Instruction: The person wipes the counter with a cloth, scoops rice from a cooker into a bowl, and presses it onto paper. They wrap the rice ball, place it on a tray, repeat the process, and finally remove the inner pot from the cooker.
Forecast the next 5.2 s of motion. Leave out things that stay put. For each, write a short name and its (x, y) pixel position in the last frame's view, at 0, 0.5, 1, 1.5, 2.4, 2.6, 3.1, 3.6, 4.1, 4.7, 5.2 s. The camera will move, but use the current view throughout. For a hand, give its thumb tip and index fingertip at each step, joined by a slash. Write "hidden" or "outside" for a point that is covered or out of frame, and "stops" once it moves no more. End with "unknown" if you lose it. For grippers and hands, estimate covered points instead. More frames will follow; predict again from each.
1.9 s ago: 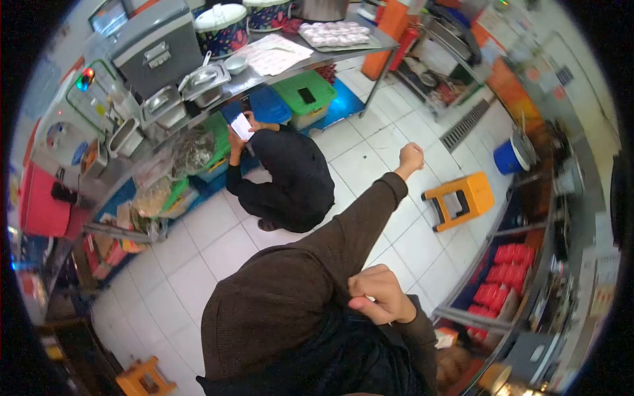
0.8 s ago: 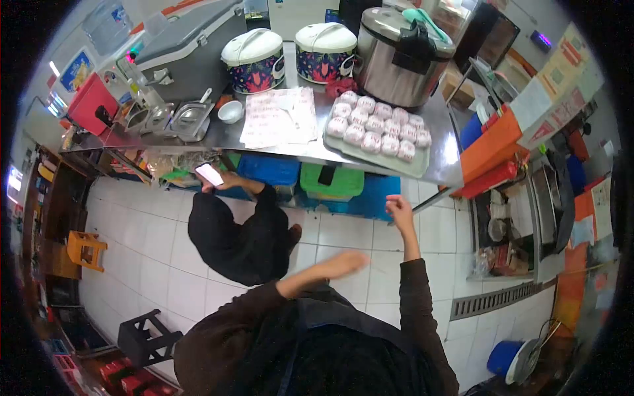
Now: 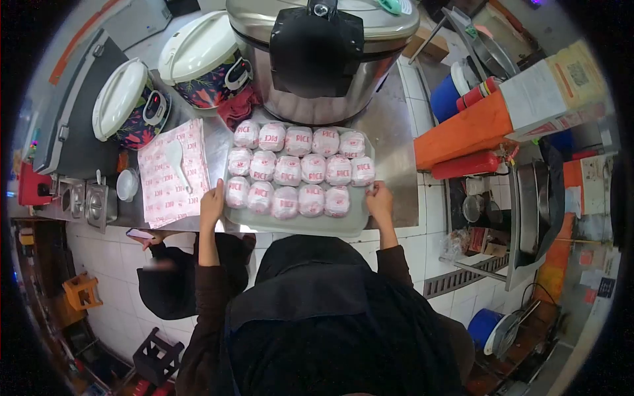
tray of wrapped rice balls: (297, 176) (347, 182) (341, 177) (341, 177) (323, 161) (323, 164) (297, 190) (292, 167) stops
red cloth: (239, 105) (239, 105) (237, 109) (255, 118) (257, 120) (257, 120) (257, 120) (241, 142) (418, 135) (381, 122) (381, 122)
stack of printed wrapping papers: (174, 173) (174, 173) (174, 173) (174, 173) (174, 173) (174, 173) (174, 173) (174, 173) (175, 179) (180, 174) (198, 173)
left hand: (221, 181)/(222, 199) (281, 188)/(281, 203) (205, 170)/(201, 164) (206, 195)/(209, 190) (266, 214)/(264, 210) (260, 212)/(258, 210) (262, 214)/(261, 209) (202, 197)/(200, 191) (184, 188)/(162, 186) (154, 193)/(145, 195) (177, 194)/(172, 192)
right hand: (368, 190)/(374, 185) (416, 196)/(419, 191) (238, 129)/(226, 115) (249, 141)/(245, 135) (273, 186)/(267, 184) (270, 185)/(262, 183) (248, 158)/(240, 152) (235, 155)/(235, 148) (419, 121)/(415, 115) (210, 173)/(220, 155) (232, 167)/(244, 158)

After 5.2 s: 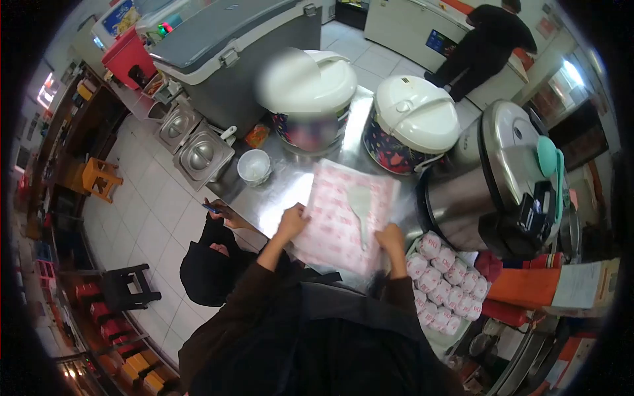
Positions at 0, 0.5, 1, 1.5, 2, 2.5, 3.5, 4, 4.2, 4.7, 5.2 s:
stack of printed wrapping papers: (346, 218) (360, 228) stops
white rice paddle: (361, 211) (361, 211) (361, 211) (361, 211) (361, 211) (375, 212) (307, 128) (319, 133) (322, 126) (344, 103) (333, 98)
small white bowl: (255, 166) (253, 166) (265, 183) (268, 184) (263, 190) (279, 214) (306, 188) (307, 186) (288, 187) (278, 125) (319, 104)
floral rice cooker with white lid: (310, 101) (308, 98) (324, 117) (323, 132) stops
left hand: (310, 218)/(304, 211) (259, 176)/(238, 173) (262, 193)/(250, 183) (265, 195)/(254, 185) (259, 199)/(255, 191) (259, 204)/(278, 199) (296, 195)/(290, 165) (297, 193)/(291, 165) (271, 188)/(280, 175) (244, 119)/(269, 109) (303, 88)/(311, 88)
right hand: (375, 233)/(386, 230) (287, 70)/(291, 61) (293, 103)/(304, 96) (303, 89)/(315, 87) outside (371, 230)/(383, 230) (312, 126)/(315, 126) (317, 126)/(329, 128) (321, 118)/(334, 122) (353, 94)/(366, 101) (347, 101)/(351, 99)

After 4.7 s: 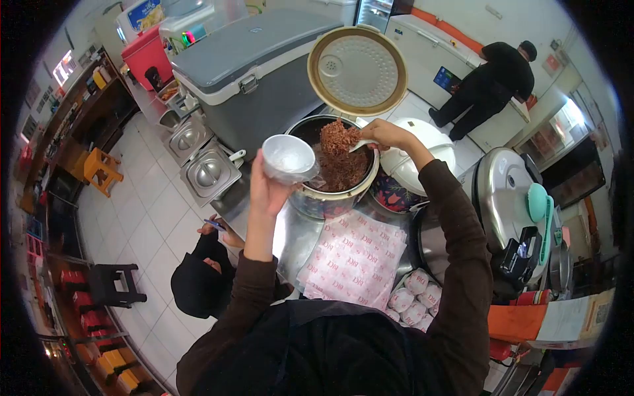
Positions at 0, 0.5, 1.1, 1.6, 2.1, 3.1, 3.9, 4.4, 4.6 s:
white rice paddle: (352, 145) (343, 139) (330, 131) (326, 150) (342, 141) (353, 175) stops
small white bowl: (288, 158) (329, 141) (321, 140) (322, 150) (313, 155) (385, 269) (378, 260) (275, 237) (281, 234)
red rice ball: (337, 138) hidden hidden (322, 140) (315, 154) (388, 274) (350, 285) stops
left hand: (258, 151)/(283, 144) (316, 126)/(322, 125) (298, 125)/(321, 121) (300, 130)/(327, 132) (288, 137)/(315, 137) (340, 281)/(330, 256) (320, 311)/(325, 302) (321, 302)/(320, 299) (321, 299)/(319, 296)
right hand: (361, 136)/(372, 144) (355, 145)/(359, 143) (352, 135)/(344, 124) (341, 155)/(340, 152) (359, 143)/(359, 151) (403, 262)/(389, 253) (390, 259)/(383, 237) (281, 236)/(292, 228) (318, 281)/(325, 268)

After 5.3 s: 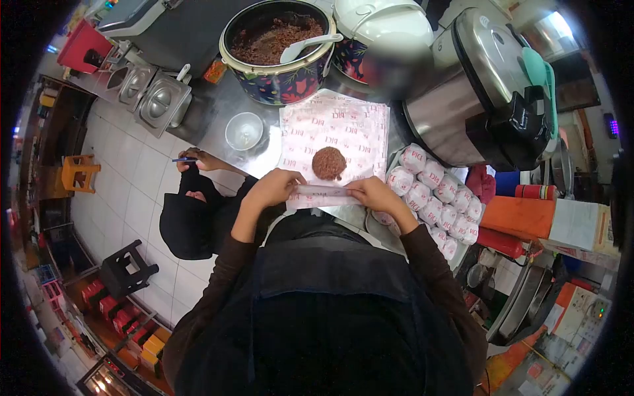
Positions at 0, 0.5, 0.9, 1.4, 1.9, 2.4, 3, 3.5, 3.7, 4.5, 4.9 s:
printed wrapping paper sheet: (331, 158) (329, 153) (331, 160) (330, 164) (329, 162) (331, 165) (326, 156) (326, 146) (323, 142) (465, 265) (457, 257)
red rice ball: (329, 163) (330, 164) (331, 164) (333, 165) (331, 164) (332, 168) (330, 159) (334, 148) (336, 145) (475, 267) (463, 257)
left hand: (295, 188)/(302, 183) (330, 186)/(339, 166) (320, 171)/(333, 160) (312, 178)/(315, 166) (311, 162)/(306, 147) (312, 168)/(312, 164) (318, 159)/(309, 159) (325, 147)/(323, 144) (327, 139)/(309, 126) (336, 153)/(331, 134) (340, 161)/(340, 138)
right hand: (351, 193)/(349, 190) (336, 128)/(340, 116) (335, 146)/(335, 142) (350, 184)/(346, 174) (355, 162)/(359, 148) (351, 172)/(350, 168) (344, 155)/(344, 159) (336, 147)/(335, 145) (332, 139)/(337, 135) (471, 262)/(473, 266) (461, 259)/(465, 265)

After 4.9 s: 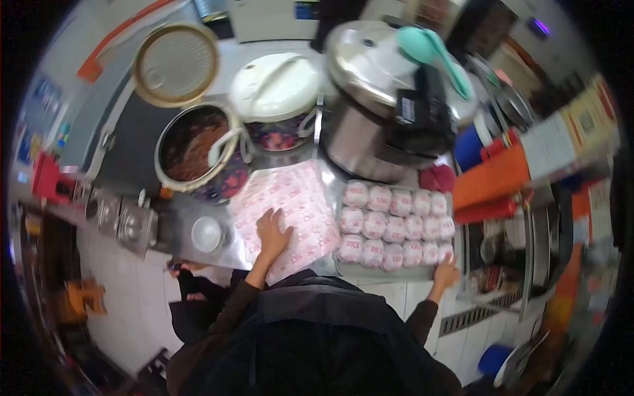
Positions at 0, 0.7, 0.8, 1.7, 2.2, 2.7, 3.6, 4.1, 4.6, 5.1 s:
white rice paddle: (222, 146) (214, 152) (210, 155) (209, 135) (196, 129) (165, 144) (184, 156) (200, 161) (193, 130) (176, 131)
small white bowl: (207, 235) (213, 236) (211, 240) (159, 204) (162, 218) (168, 218) (185, 214) (183, 211) (150, 188) (175, 140)
left hand: (291, 228)/(282, 209) (204, 244)/(198, 242) (204, 244)/(200, 241) (145, 222)/(154, 204) (146, 231)/(153, 211) (150, 232)/(162, 211) (165, 227)/(178, 206) (162, 223)/(176, 200) (137, 194)/(139, 184) (156, 136)/(161, 138)
right hand: (448, 254)/(457, 256) (216, 147)/(220, 136) (213, 153)/(216, 140) (209, 132)/(207, 131) (200, 125)/(200, 124) (177, 132)/(179, 131) (193, 149)/(197, 142) (203, 156)/(206, 157) (193, 123)/(202, 126) (186, 127)/(188, 128)

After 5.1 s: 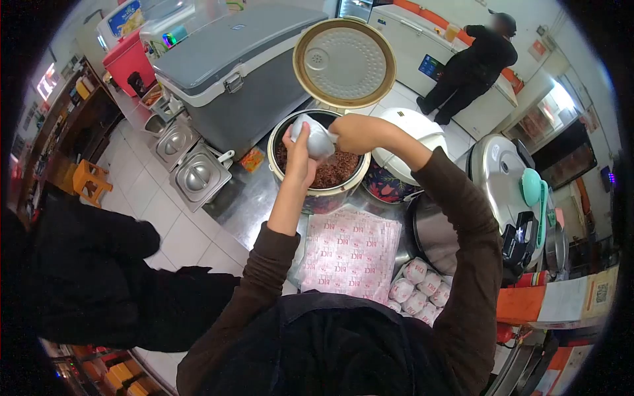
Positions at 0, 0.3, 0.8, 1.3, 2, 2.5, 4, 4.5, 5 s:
white rice paddle: (332, 137) (339, 113) (324, 150) (318, 162) (311, 178) (300, 161) (281, 115) (294, 122) (322, 110)
small white bowl: (313, 138) (308, 140) (314, 151) (293, 183) (353, 252) (248, 187) (289, 129) (286, 134) (283, 134)
left hand: (305, 124)/(298, 125) (284, 132)/(313, 127) (291, 138)/(317, 134) (256, 178)/(293, 163) (329, 224)/(359, 229) (224, 173)/(251, 166) (278, 106)/(299, 114) (278, 110)/(297, 118) (272, 112)/(293, 118)
right hand: (344, 142)/(340, 141) (364, 121)/(352, 107) (351, 150)/(343, 147) (332, 158)/(336, 148) (377, 260)/(372, 243) (325, 162)/(328, 155) (327, 116)/(319, 114) (327, 122)/(321, 120) (352, 117)/(345, 120)

